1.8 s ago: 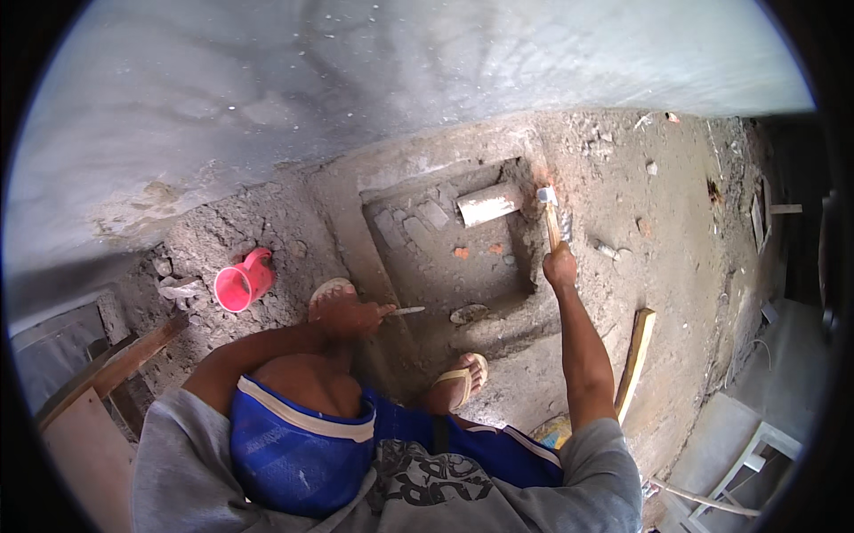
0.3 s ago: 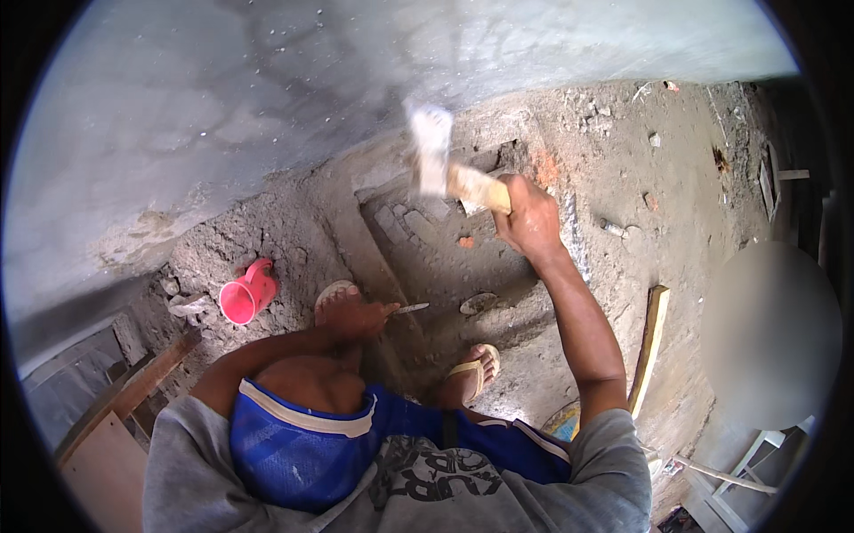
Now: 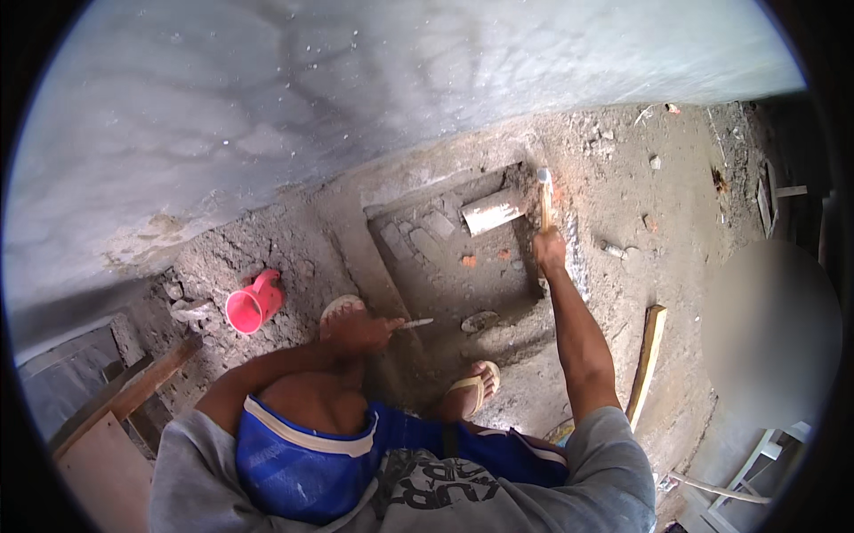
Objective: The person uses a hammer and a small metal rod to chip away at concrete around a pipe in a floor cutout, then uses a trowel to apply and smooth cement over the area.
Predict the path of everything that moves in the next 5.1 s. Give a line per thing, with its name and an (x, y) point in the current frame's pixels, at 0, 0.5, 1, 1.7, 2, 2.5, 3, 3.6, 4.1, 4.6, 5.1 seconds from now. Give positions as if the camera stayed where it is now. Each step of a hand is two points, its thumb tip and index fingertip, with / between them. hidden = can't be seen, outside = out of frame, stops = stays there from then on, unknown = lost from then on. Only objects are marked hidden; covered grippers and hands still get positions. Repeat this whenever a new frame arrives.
wooden-handled hammer: (546, 200) (550, 201) (515, 331) (518, 430) (513, 431) (514, 431) (518, 430) (511, 434) (515, 432) stops
thin metal chisel rod: (411, 324) (411, 322) (399, 320) (382, 277) (408, 280) (397, 301) (426, 340) (475, 331) (510, 323) (450, 321) (434, 325)
left hand: (390, 327)/(396, 314) (382, 338)/(396, 318) (379, 333)/(391, 315) (364, 279)/(376, 270) (388, 278)/(403, 273) (382, 300)/(389, 295) (413, 333)/(418, 331) (410, 342)/(411, 340) (497, 323)/(501, 317) (464, 304)/(467, 312) (447, 304)/(457, 315)
right hand: (538, 236)/(543, 229) (543, 230)/(550, 229) (512, 365)/(520, 362) (500, 434)/(496, 430) (493, 442)/(490, 439) (492, 442)/(490, 437) (475, 381)/(478, 380) (467, 366)/(472, 367) (491, 445)/(491, 447) (492, 447)/(491, 447) (478, 384)/(478, 381)

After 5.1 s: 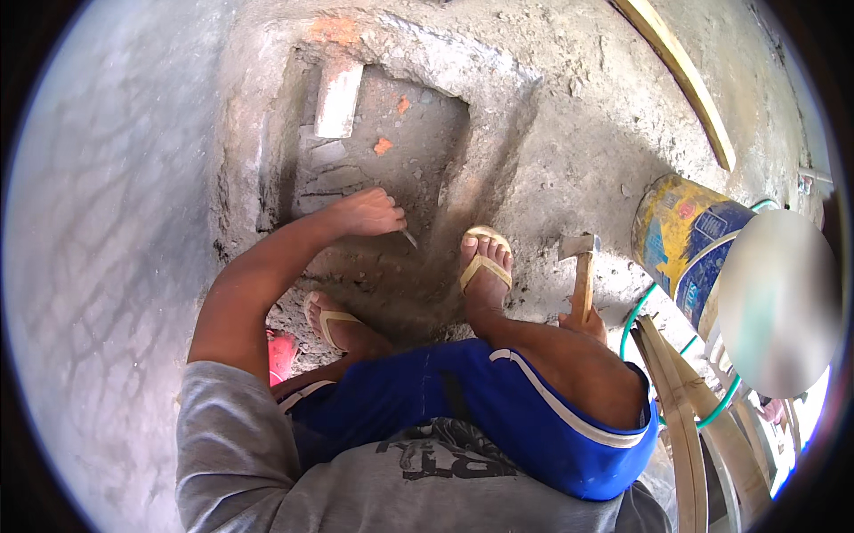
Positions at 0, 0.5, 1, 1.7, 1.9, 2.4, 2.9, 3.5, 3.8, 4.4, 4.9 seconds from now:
wooden-handled hammer: (584, 277) (583, 276) (584, 274) (571, 228) (554, 124) (502, 98) (476, 117) (470, 121) (488, 136) (518, 157) (578, 195)
thin metal chisel rod: (407, 236) hidden hidden (412, 200) (397, 198) (318, 287) (350, 297) (360, 292) (357, 289) (351, 286) (349, 285)
left hand: (398, 207)/(420, 203) (397, 243)/(417, 233) (404, 250)/(412, 242) (397, 217)/(398, 209) (385, 214)/(385, 207) (306, 309)/(308, 297) (341, 321)/(348, 318) (348, 310)/(355, 316) (348, 306)/(357, 315) stops
right hand: (488, 259)/(494, 250) (476, 243)/(486, 237) (475, 244)/(490, 234) (558, 270)/(573, 254) (545, 179)/(559, 162) (505, 149)/(516, 117) (495, 158)/(505, 138) (500, 160)/(502, 132) (506, 181)/(514, 153) (532, 200)/(537, 190) (584, 233)/(596, 207)

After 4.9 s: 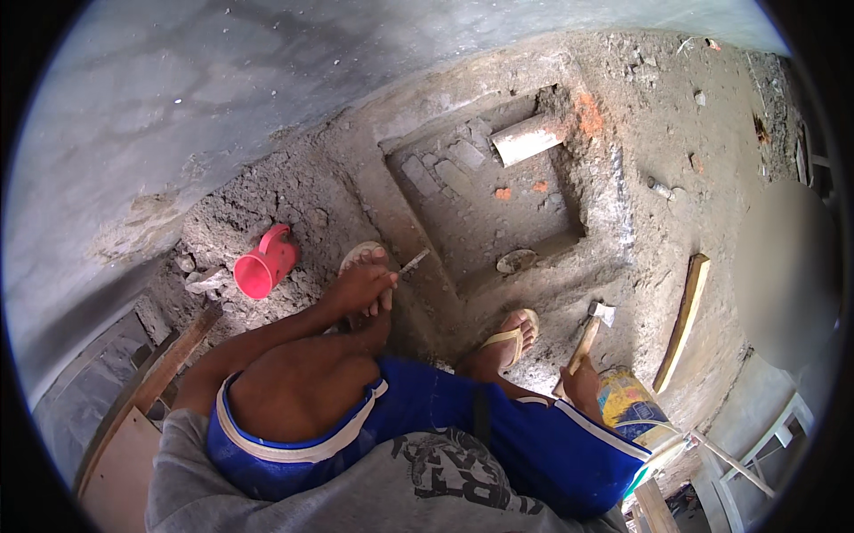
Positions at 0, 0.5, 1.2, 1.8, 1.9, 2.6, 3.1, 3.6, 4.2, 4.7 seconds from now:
wooden-handled hammer: (586, 341) (569, 352) stops
thin metal chisel rod: (410, 265) (411, 261) hidden hidden hidden (338, 265) (335, 263) (332, 265) (328, 256) (338, 252)
rounded masonry trowel: (670, 195) (670, 195) (670, 195) (670, 195) (670, 195) (671, 192) (557, 248) (511, 226) (519, 154) (455, 155)
left hand: (393, 274)/(389, 291) (392, 276)/(388, 284) (305, 341)/(299, 344) (328, 309)/(328, 303) (316, 307)/(315, 300) (349, 293)/(342, 292) (345, 290)/(339, 288) (342, 291)/(336, 288) (338, 283)/(333, 279) (346, 277)/(339, 275)
right hand: (571, 366)/(587, 356) (434, 212)/(432, 197) (504, 270)/(499, 263) (651, 242)/(644, 246) (670, 211)/(648, 219) (665, 187)/(658, 188) (540, 259)/(539, 259) (498, 240)/(505, 234) (540, 193)/(529, 177) (478, 172)/(482, 171)

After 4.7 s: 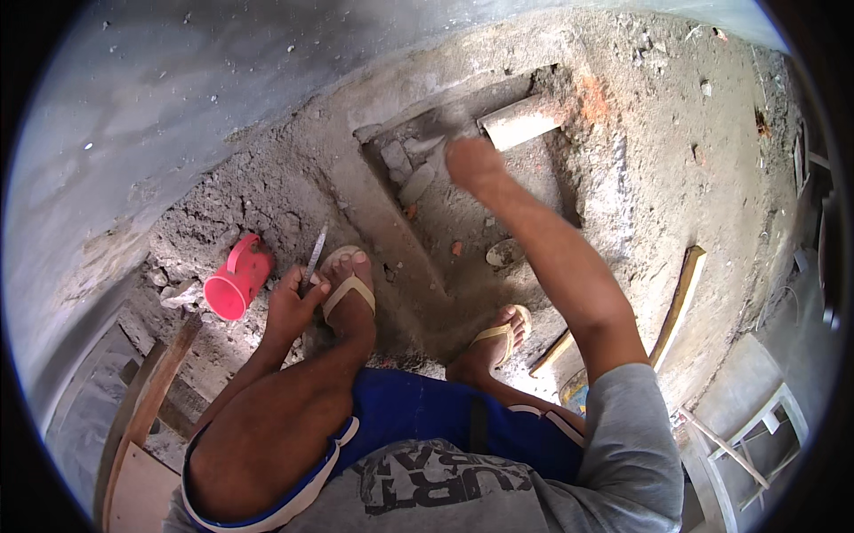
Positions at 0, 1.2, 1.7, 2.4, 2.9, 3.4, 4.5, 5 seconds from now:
thin metal chisel rod: (315, 257) (327, 248) (314, 267) (365, 270) (385, 297) (375, 295) hidden (380, 299)
rounded masonry trowel: (443, 143) (455, 205) (445, 176) (450, 188) (327, 176) (463, 197) (290, 177) (461, 176)
left hand: (326, 284)/(318, 282) (334, 279)/(326, 275) (326, 298)/(317, 294) (359, 302)/(352, 287) (369, 324)/(368, 308) stops
right hand: (469, 161)/(473, 159) (456, 218)/(468, 199) (471, 213)/(475, 197) (471, 220)/(466, 197) (397, 226)/(396, 207) (482, 238)/(488, 227) (359, 238)/(359, 224) (453, 207)/(464, 198)

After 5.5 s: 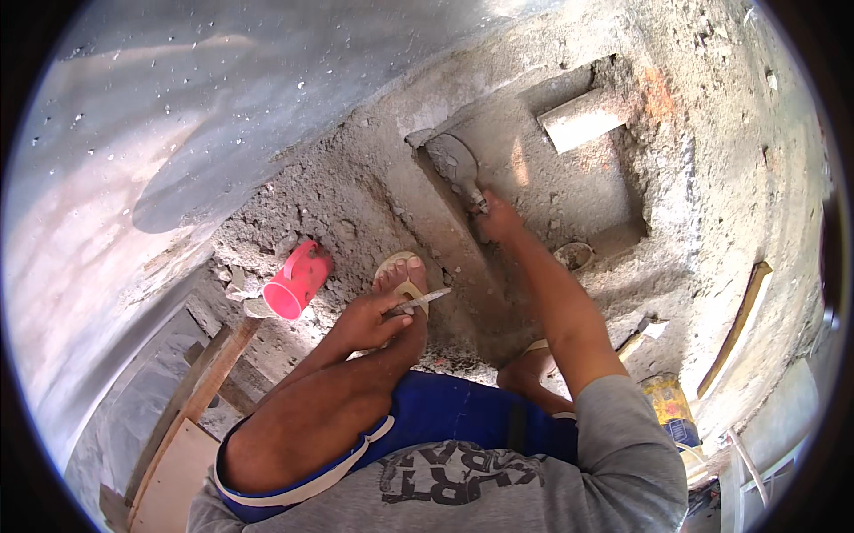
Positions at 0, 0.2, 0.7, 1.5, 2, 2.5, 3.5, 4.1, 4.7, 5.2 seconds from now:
thin metal chisel rod: (420, 301) (427, 298) (431, 316) (439, 310) (440, 309) (440, 303) stops
rounded masonry trowel: (460, 172) (465, 179) (440, 196) (551, 196) (521, 145) (456, 161) (510, 178) (525, 254) (613, 166) (575, 211)
right hand: (479, 214)/(483, 200) (486, 223)/(486, 209) (483, 251)/(482, 231) (553, 235)/(558, 207) (518, 205)/(526, 176) (479, 206)/(480, 182) (524, 235)/(521, 203) (545, 283)/(548, 252) (600, 213)/(612, 190) (563, 244)/(583, 228)

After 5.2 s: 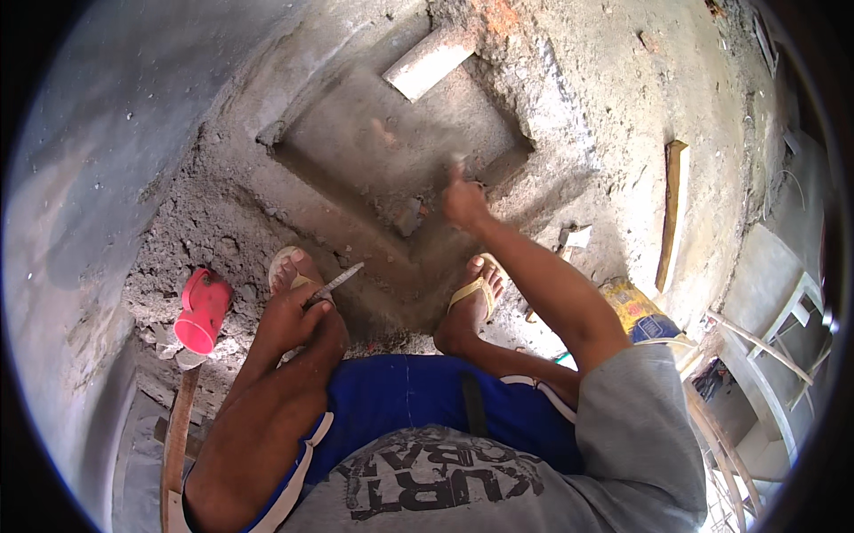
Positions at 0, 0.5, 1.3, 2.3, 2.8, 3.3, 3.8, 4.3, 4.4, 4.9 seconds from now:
thin metal chisel rod: (336, 282) (337, 280) (331, 275) (341, 272) (333, 273) (316, 282) (315, 279) (321, 275) (323, 271) (326, 269)
rounded masonry trowel: (454, 155) (436, 172) (484, 132) (433, 119) (465, 123) (447, 115) (414, 141) (440, 41) (433, 27) (418, 33)
left hand: (326, 308)/(322, 295) (325, 303)/(321, 288) (317, 301)/(314, 284) (327, 300)/(324, 285) (319, 302)/(317, 288) (310, 311)/(306, 293) (309, 307)/(303, 288) (311, 306)/(306, 288) stops
right hand: (452, 191)/(469, 169) (416, 204)/(419, 208) (449, 185)/(458, 176) (422, 164)/(436, 137) (443, 163)/(450, 165) (439, 125)/(449, 124) (430, 158)/(431, 146) (487, 49)/(473, 45) (475, 35)/(467, 34) (431, 62)/(432, 62)

